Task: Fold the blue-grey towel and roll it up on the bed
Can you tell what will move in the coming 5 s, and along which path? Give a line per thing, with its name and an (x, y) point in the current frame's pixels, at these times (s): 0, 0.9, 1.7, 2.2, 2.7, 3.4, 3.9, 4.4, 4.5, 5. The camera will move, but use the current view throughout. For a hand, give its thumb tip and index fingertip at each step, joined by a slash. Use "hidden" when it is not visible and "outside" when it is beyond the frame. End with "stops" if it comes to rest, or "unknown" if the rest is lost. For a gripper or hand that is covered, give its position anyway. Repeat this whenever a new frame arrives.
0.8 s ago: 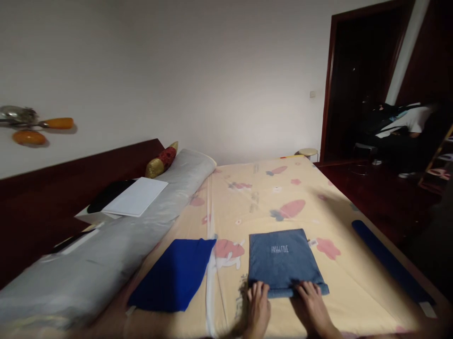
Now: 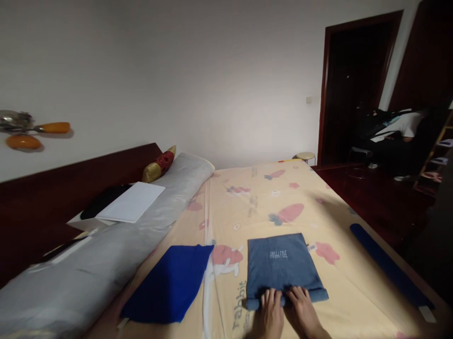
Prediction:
left hand: (275, 304)/(281, 294) (262, 305)/(267, 293) (251, 304)/(258, 289) (250, 309)/(258, 297) (276, 311)/(285, 292) (272, 311)/(275, 290) (259, 318)/(266, 303) (258, 302)/(265, 295) (263, 303)/(270, 290) (254, 308)/(259, 290)
right hand: (293, 303)/(286, 299) (309, 300)/(302, 286) (316, 298)/(309, 282) (320, 299)/(310, 292) (293, 310)/(281, 296) (296, 306)/(294, 284) (313, 310)/(305, 298) (311, 297)/(304, 292) (305, 299)/(297, 291) (311, 304)/(307, 285)

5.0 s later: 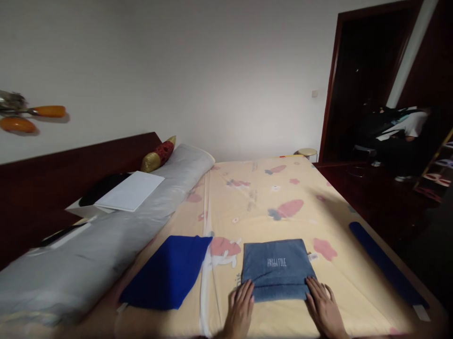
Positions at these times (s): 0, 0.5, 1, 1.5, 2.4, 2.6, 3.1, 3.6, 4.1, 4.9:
blue-grey towel: (278, 270) (278, 267) (278, 268) (277, 269) (276, 275) (278, 274) (277, 276) (276, 277) (275, 280) (275, 273)
left hand: (250, 299)/(255, 282) (267, 299)/(271, 281) (274, 299)/(279, 281) (249, 298)/(251, 281) (258, 300)/(262, 286) (272, 306)/(275, 288) (268, 297)/(271, 286) (258, 298)/(261, 282) (254, 299)/(257, 284) (255, 294)/(262, 283)
right hand: (306, 297)/(303, 279) (288, 295)/(284, 279) (283, 299)/(277, 282) (307, 292)/(304, 276) (298, 295)/(292, 285) (283, 306)/(275, 289) (287, 300)/(282, 285) (294, 297)/(290, 282) (307, 291)/(305, 277) (306, 291)/(298, 282)

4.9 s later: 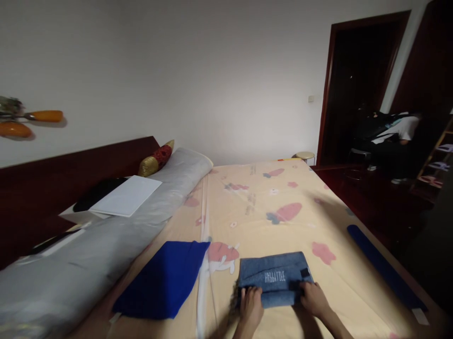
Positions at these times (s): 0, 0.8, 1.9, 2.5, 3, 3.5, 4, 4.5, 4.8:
left hand: (254, 302)/(261, 290) (259, 301)/(263, 283) (247, 303)/(255, 286) (271, 305)/(275, 289) (263, 304)/(267, 289) (250, 286)/(252, 279) (238, 278)/(241, 272) (240, 269)/(240, 263) (266, 291)/(269, 278)
right hand: (306, 298)/(298, 289) (289, 296)/(288, 279) (304, 295)/(297, 283) (279, 305)/(273, 289) (285, 301)/(281, 286) (302, 290)/(299, 285) (305, 270)/(303, 269) (301, 264)/(300, 260) (280, 288)/(279, 275)

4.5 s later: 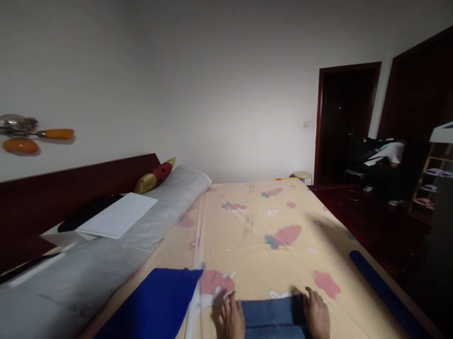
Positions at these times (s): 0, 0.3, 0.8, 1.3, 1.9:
left hand: (237, 303)/(237, 294) (266, 332)/(269, 314) outside/(256, 337) outside/(255, 323) outside/(253, 318)
right hand: (304, 295)/(303, 292) (283, 327)/(280, 311) outside/(296, 334) outside/(293, 324) outside/(296, 316)

